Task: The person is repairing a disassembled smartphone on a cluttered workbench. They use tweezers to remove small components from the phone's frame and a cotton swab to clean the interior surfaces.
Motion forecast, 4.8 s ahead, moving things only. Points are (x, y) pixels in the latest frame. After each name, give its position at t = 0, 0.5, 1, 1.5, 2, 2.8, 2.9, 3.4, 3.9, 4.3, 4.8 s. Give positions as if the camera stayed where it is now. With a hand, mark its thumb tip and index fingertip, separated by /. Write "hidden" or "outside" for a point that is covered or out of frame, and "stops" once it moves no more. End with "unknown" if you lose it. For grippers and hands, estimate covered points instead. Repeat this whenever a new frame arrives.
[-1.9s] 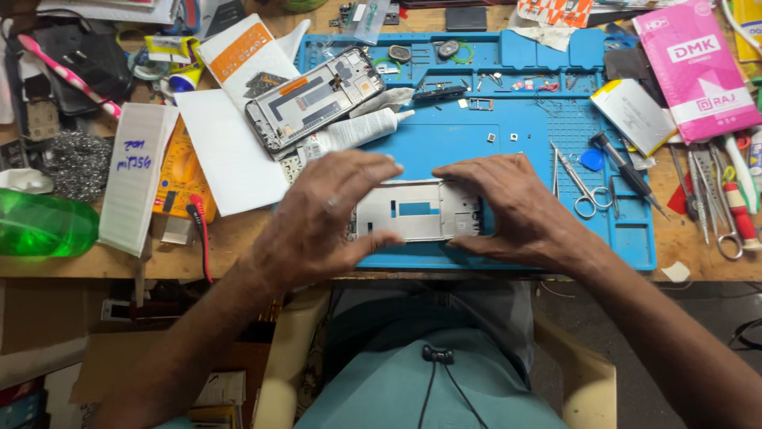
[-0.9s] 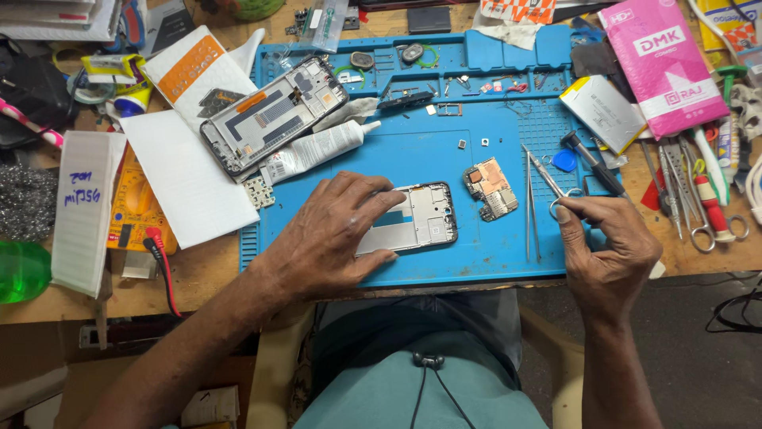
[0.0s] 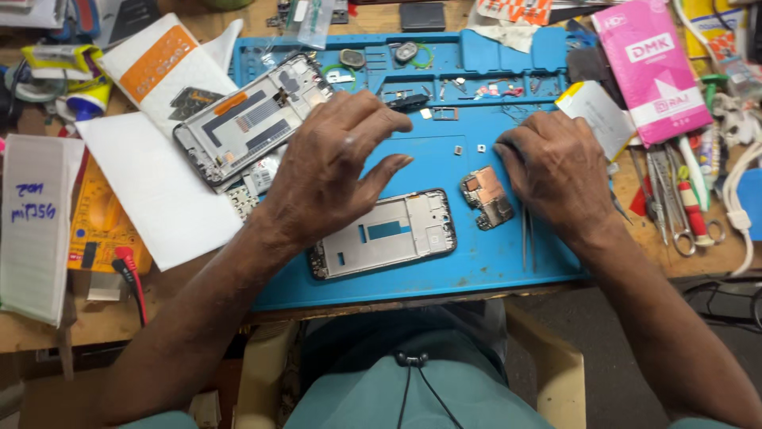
silver phone frame with black rim: (381, 235) (391, 223) (378, 226) (378, 226) (378, 226) (397, 214) (399, 214) (421, 203) (416, 204) stops
left hand: (405, 165)/(402, 133) (421, 239)/(417, 173) (445, 205)/(443, 190) (441, 166)/(438, 179) (448, 157)/(443, 175) (437, 185)/(424, 159) (440, 216)/(433, 161) (421, 255)/(430, 164) (418, 261)/(426, 167) (416, 259)/(425, 167) (412, 256)/(424, 163)
right hand: (500, 151)/(506, 146) (501, 180)/(500, 181) (484, 186)/(480, 191) (451, 169)/(449, 174) (467, 167)/(456, 167) (502, 175)/(504, 166) (489, 183)/(489, 170) (474, 184)/(469, 164) (478, 182)/(456, 164) (461, 187)/(454, 169) (486, 227)/(450, 176)

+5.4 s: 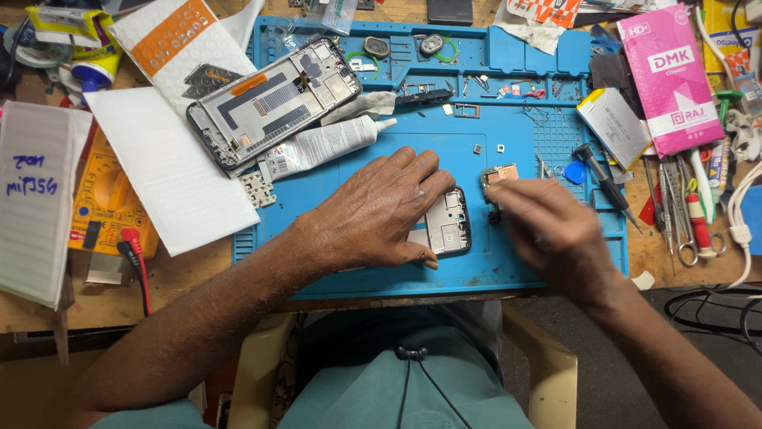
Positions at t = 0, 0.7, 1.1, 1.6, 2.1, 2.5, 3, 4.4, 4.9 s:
silver phone frame with black rim: (435, 226) (425, 236) (423, 225) (431, 237) (426, 240) (423, 235) (428, 237) (435, 240) (456, 241)
metal tweezers: hidden (540, 232) (541, 216) (601, 219) (553, 230) (530, 238) (542, 236) (556, 210) (581, 215)
left hand: (428, 279)/(446, 191) (425, 286)/(456, 198) (423, 272)/(427, 177) (445, 290)/(439, 215) (427, 285)/(410, 227) (422, 272)/(403, 215) (428, 276)/(408, 218) (426, 277)/(418, 227) (454, 291)/(462, 218)
right hand: (509, 220)/(492, 191) (580, 234)/(581, 220) (554, 246)/(563, 204) (608, 248)/(602, 220) (507, 216)/(515, 205) (487, 218)/(497, 209) (497, 218)/(507, 209) (523, 203)/(534, 195) (547, 209)/(563, 202)

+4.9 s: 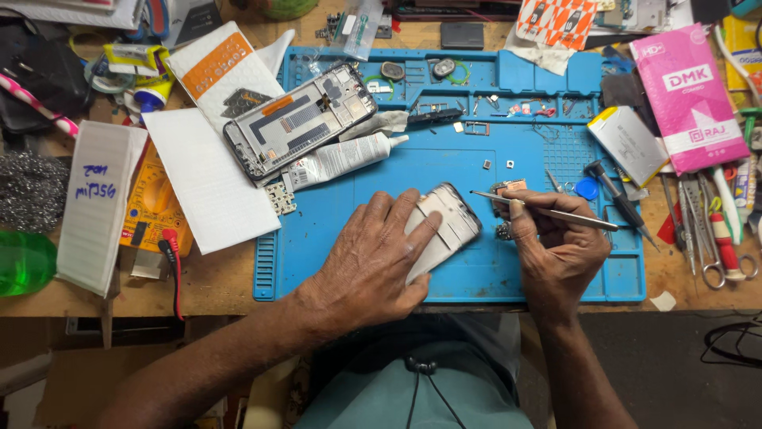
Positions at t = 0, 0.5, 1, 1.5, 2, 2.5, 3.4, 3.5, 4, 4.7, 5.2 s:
silver phone frame with black rim: (431, 236) (405, 239) (395, 238) (415, 240) (362, 228) (443, 249) (482, 243) stops
metal tweezers: (545, 211) (580, 225) (593, 234) (606, 236) (574, 233) (570, 276) (461, 297) (459, 299) (459, 302) (455, 311) (470, 306)
left hand: (424, 280)/(431, 211) (370, 252)/(444, 256) (368, 248)/(441, 251) (406, 285)/(446, 219) (375, 238)/(374, 176) (429, 302)/(433, 245) (361, 287)/(377, 270) (362, 287)/(378, 271) (363, 287)/(379, 270) (381, 300)/(395, 274) (384, 300)/(399, 276)
right hand: (514, 205)/(528, 198) (547, 218)/(559, 212) (564, 224)/(577, 220) (574, 225)/(585, 221) (540, 237)/(547, 225) (525, 268)/(533, 264) (431, 285)/(443, 284) (430, 287)/(443, 285) (430, 288)/(441, 289) (426, 295)/(437, 297) (440, 293)/(456, 294)

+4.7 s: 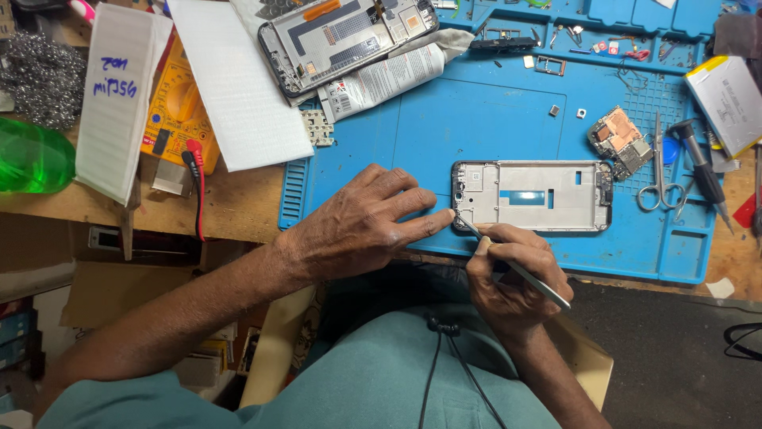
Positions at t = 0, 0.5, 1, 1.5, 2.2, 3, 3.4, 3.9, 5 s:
metal tweezers: (516, 265) (535, 262) (531, 266) (528, 267) (527, 264) (533, 264) (526, 270) (528, 265) (541, 263)
right hand: (481, 243)/(497, 245) (498, 242)/(521, 245) (492, 246)/(513, 249) (493, 246)/(512, 249) (493, 245)/(510, 248) (500, 245)/(518, 248) (491, 249)/(507, 252) (492, 247)/(508, 248) (502, 245)/(518, 248)

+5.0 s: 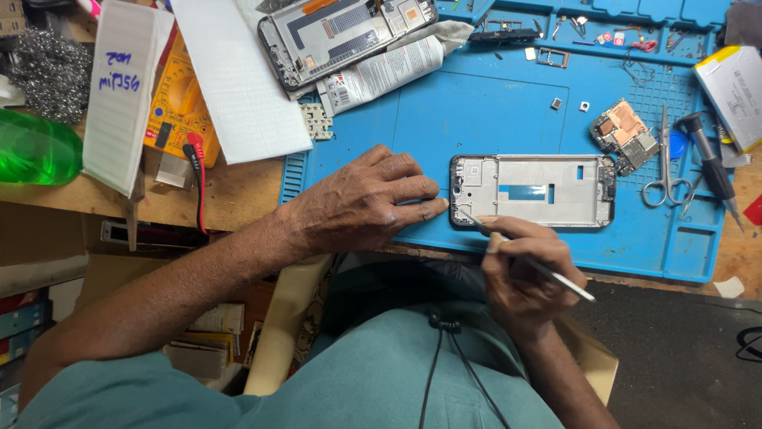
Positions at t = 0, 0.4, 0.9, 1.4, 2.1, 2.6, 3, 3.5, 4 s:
silver phone frame with black rim: (532, 191) (532, 191) (532, 191) (532, 191) (532, 191) (532, 191) (532, 191) (532, 191) (552, 196)
metal tweezers: (529, 257) (520, 256) (515, 258) (512, 256) (515, 251) (514, 244) (512, 243) (545, 241) (628, 265)
left hand: (417, 223)/(443, 203) (419, 222)/(446, 204) (417, 231)/(441, 206) (419, 230)/(441, 205) (416, 224)/(441, 200) (417, 226)/(440, 196) (416, 220)/(440, 195) (447, 242)/(461, 157) (467, 225)/(495, 154)
right hand: (488, 238)/(504, 241) (485, 239)/(500, 241) (478, 239)/(493, 242) (476, 238)/(491, 241) (480, 234)/(495, 236) (477, 229)/(492, 230) (475, 227)/(490, 226) (512, 231)/(529, 224) (600, 245)/(610, 223)

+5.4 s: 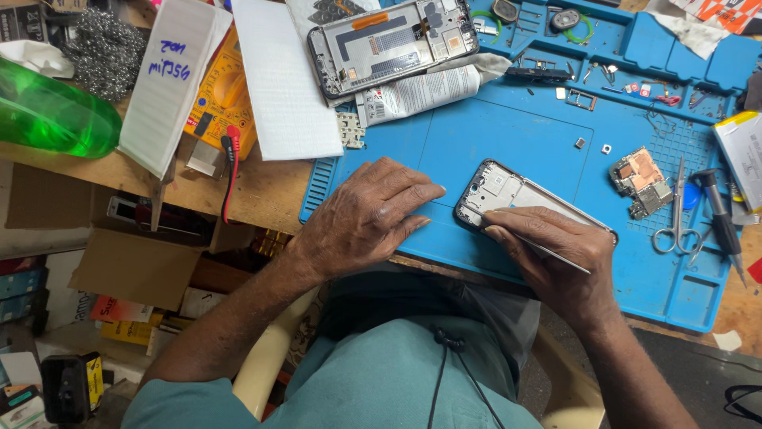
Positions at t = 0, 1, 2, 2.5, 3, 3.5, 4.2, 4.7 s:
metal tweezers: (533, 244) (533, 247) (532, 256) (535, 259) (546, 256) (535, 260) stops
left hand: (426, 227)/(441, 192) (427, 230)/(441, 196) (426, 239)/(442, 214) (428, 244)/(443, 221) (425, 247)/(443, 224) stops
right hand: (493, 234)/(490, 218) (493, 237)/(490, 220) (491, 246)/(488, 229) (491, 250)/(488, 235) (495, 245)/(490, 233) (490, 249)/(488, 237) stops

